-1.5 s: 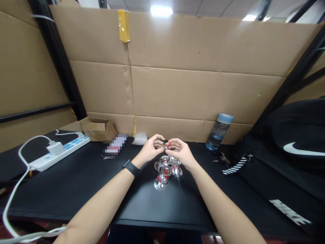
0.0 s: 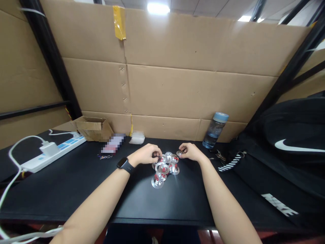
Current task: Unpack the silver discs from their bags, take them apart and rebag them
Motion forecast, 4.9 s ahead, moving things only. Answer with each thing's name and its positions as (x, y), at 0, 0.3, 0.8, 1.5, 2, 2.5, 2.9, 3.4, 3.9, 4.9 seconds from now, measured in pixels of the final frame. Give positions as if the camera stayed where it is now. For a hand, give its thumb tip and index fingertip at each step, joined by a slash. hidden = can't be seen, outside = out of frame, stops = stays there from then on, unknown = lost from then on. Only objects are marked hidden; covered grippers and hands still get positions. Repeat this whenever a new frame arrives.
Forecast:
clear silvery disc: hidden (165, 157) (162, 154) (169, 148) (180, 153) (181, 153) hidden hidden hidden hidden
clear silvery disc: hidden hidden hidden (160, 160) (160, 160) (161, 160) (161, 154) (165, 144) (177, 144) (180, 153)
small red hook: hidden hidden (164, 152) (154, 144) (148, 151) hidden hidden hidden hidden hidden
small red hook: hidden hidden hidden hidden hidden hidden hidden (166, 144) (148, 142) hidden
left hand: (155, 158)/(162, 158) (155, 155)/(164, 151) (156, 154)/(158, 154) (150, 147)/(151, 148) (147, 151)/(146, 150) (162, 160)/(164, 160) (161, 151)/(164, 151) (163, 147)/(161, 139) (147, 143)/(149, 143) (168, 161)/(167, 162)
right hand: (181, 157)/(180, 151) (171, 160)/(167, 153) (165, 152)/(164, 152) (168, 153)/(168, 147) (181, 158)/(178, 152) (182, 157)/(178, 152) (162, 161)/(160, 151) (164, 151)/(164, 140) (176, 150)/(176, 142) (177, 153)/(174, 147)

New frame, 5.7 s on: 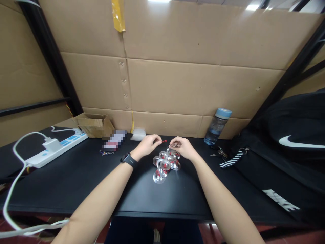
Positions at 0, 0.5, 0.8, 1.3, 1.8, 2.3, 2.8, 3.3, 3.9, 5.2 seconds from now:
clear silvery disc: (174, 144) (181, 151) (182, 151) (184, 152) hidden hidden hidden hidden hidden hidden
clear silvery disc: (164, 155) (164, 155) (164, 155) (164, 155) (169, 148) (174, 144) (184, 151) hidden hidden hidden
clear silvery disc: hidden hidden hidden hidden hidden hidden (175, 155) (171, 150) (167, 144) (184, 151)
small red hook: (164, 142) (150, 147) hidden hidden hidden hidden hidden hidden hidden hidden
small red hook: hidden hidden hidden hidden (166, 145) (161, 143) (150, 147) hidden hidden hidden
small red hook: hidden hidden hidden hidden hidden hidden hidden hidden (166, 143) (148, 147)
left hand: (162, 142)/(162, 143) (148, 147)/(147, 148) (157, 150)/(158, 151) (163, 155)/(164, 158) (164, 146)/(166, 146) (158, 144)/(161, 144) (150, 145)/(151, 146) (162, 149)/(164, 150) (167, 148)/(165, 142) (145, 141)/(148, 139)
right hand: (169, 147)/(170, 145) (180, 149)/(176, 147) (182, 150)/(178, 151) (186, 154)/(183, 150) (167, 153)/(166, 141) (170, 152)/(170, 143) (183, 159)/(178, 148) (174, 148)/(174, 149) (167, 144)/(168, 142) (183, 154)/(180, 146)

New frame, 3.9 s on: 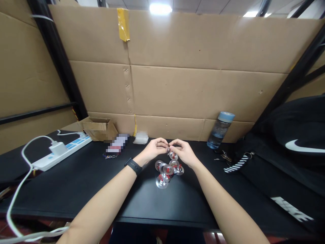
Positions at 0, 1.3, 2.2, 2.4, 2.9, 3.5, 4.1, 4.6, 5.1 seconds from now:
clear silvery disc: (170, 148) (187, 155) hidden hidden hidden hidden hidden hidden hidden
clear silvery disc: (173, 156) (173, 156) (171, 150) (171, 149) (170, 149) (186, 154) (186, 155) (187, 156) hidden
clear silvery disc: (168, 170) (168, 170) (168, 170) (168, 170) (168, 170) (168, 170) (167, 169) (168, 169) (169, 152)
small red hook: (169, 147) (150, 151) hidden hidden hidden hidden hidden hidden hidden
small red hook: hidden hidden (170, 148) (169, 147) (168, 150) (152, 149) hidden hidden hidden
small red hook: hidden hidden hidden hidden hidden (168, 170) (168, 169) (169, 169) (167, 152)
left hand: (170, 152)/(168, 146) (148, 145)/(151, 143) (169, 152)/(170, 151) (167, 150)/(168, 150) (167, 153)/(167, 151) (148, 150)/(151, 150) (167, 171)/(170, 169) (169, 171)/(170, 171) (168, 152)/(167, 150)
right hand: (170, 148)/(170, 146) (186, 158)/(183, 150) (169, 153)/(166, 147) (168, 154)/(166, 144) (168, 158)/(167, 146) (187, 156)/(185, 151) (187, 161)/(185, 155) (187, 157)/(185, 156) (168, 162)/(165, 147)

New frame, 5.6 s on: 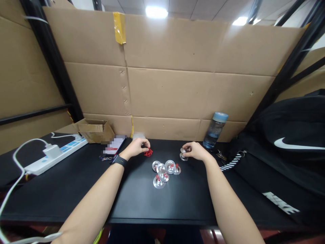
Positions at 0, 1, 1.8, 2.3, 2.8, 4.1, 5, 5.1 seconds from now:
clear silvery disc: (170, 165) (170, 165) (167, 153) (181, 148) (184, 155) hidden hidden hidden
clear silvery disc: hidden hidden (170, 165) (170, 165) (170, 165) (166, 160) (184, 155) (184, 155)
small red hook: hidden hidden (165, 153) (150, 147) (149, 151) hidden hidden hidden
small red hook: hidden hidden hidden hidden hidden (167, 162) (148, 151) (148, 151)
left hand: (149, 149)/(149, 149) (154, 153)/(156, 153) (165, 155)/(165, 155) (146, 148)/(147, 148) (145, 153)/(147, 153) (163, 160)/(165, 161) (146, 149)/(144, 152) (146, 149)/(144, 152)
right hand: (184, 155)/(183, 149) (171, 166)/(170, 165) (164, 160)/(165, 151) (180, 151)/(179, 148) (184, 159)/(182, 155) (169, 158)/(166, 157) (185, 151)/(184, 151) (186, 152)/(184, 152)

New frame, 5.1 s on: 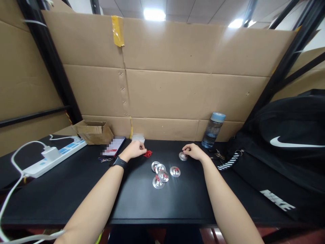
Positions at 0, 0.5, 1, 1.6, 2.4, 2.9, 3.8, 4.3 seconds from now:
clear silvery disc: (175, 171) (175, 171) (167, 153) (167, 150) (182, 155) (183, 156) hidden hidden
clear silvery disc: (164, 176) (164, 176) (164, 176) (164, 176) (164, 176) (162, 174) (167, 153) (165, 151)
small red hook: (176, 170) (176, 169) (165, 153) (160, 150) (149, 152) hidden hidden hidden
small red hook: hidden hidden hidden hidden hidden hidden (168, 155) (159, 153)
left hand: (145, 150)/(143, 153) (148, 147)/(145, 151) (164, 155)/(165, 155) (157, 151)/(157, 151) (148, 151)/(147, 152) (149, 149)/(149, 151) (157, 154)/(159, 154) (156, 154)/(157, 154)
right hand: (185, 152)/(183, 152) (179, 173)/(179, 169) (166, 156)/(168, 156) (164, 156)/(166, 149) (184, 161)/(181, 154) (162, 186)/(162, 168) (167, 162)/(163, 149) (166, 159)/(163, 147)

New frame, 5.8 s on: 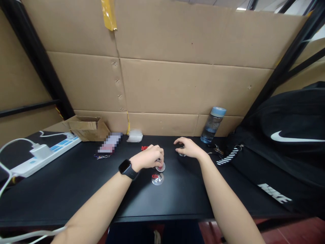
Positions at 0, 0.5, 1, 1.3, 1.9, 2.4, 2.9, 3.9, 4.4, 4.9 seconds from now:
clear silvery disc: (160, 166) (160, 142) (165, 144) (174, 143) (183, 151) (182, 151) hidden hidden hidden hidden
clear silvery disc: (154, 163) (154, 163) (154, 163) (154, 163) (154, 163) (155, 161) (156, 158) (166, 143) (167, 144) (182, 150)
small red hook: (160, 167) (160, 141) (161, 144) (154, 145) hidden hidden hidden hidden hidden hidden
small red hook: hidden (154, 164) (154, 164) (154, 164) (154, 164) hidden hidden (164, 144) (154, 145) (152, 150)
left hand: (163, 165)/(162, 167) (160, 140)/(160, 140) (161, 143)/(160, 143) (153, 147)/(152, 148) (153, 159)/(157, 158) (154, 162)/(157, 165) (151, 157)/(159, 158) (160, 146)/(159, 142) (155, 146)/(155, 146) (151, 148)/(152, 149)
right hand: (178, 150)/(175, 145) (159, 147)/(161, 137) (159, 150)/(160, 139) (171, 148)/(170, 140) (184, 156)/(181, 150) (180, 153)/(177, 145) (166, 158)/(163, 152) (164, 148)/(164, 137) (163, 152)/(164, 141) (184, 154)/(182, 148)

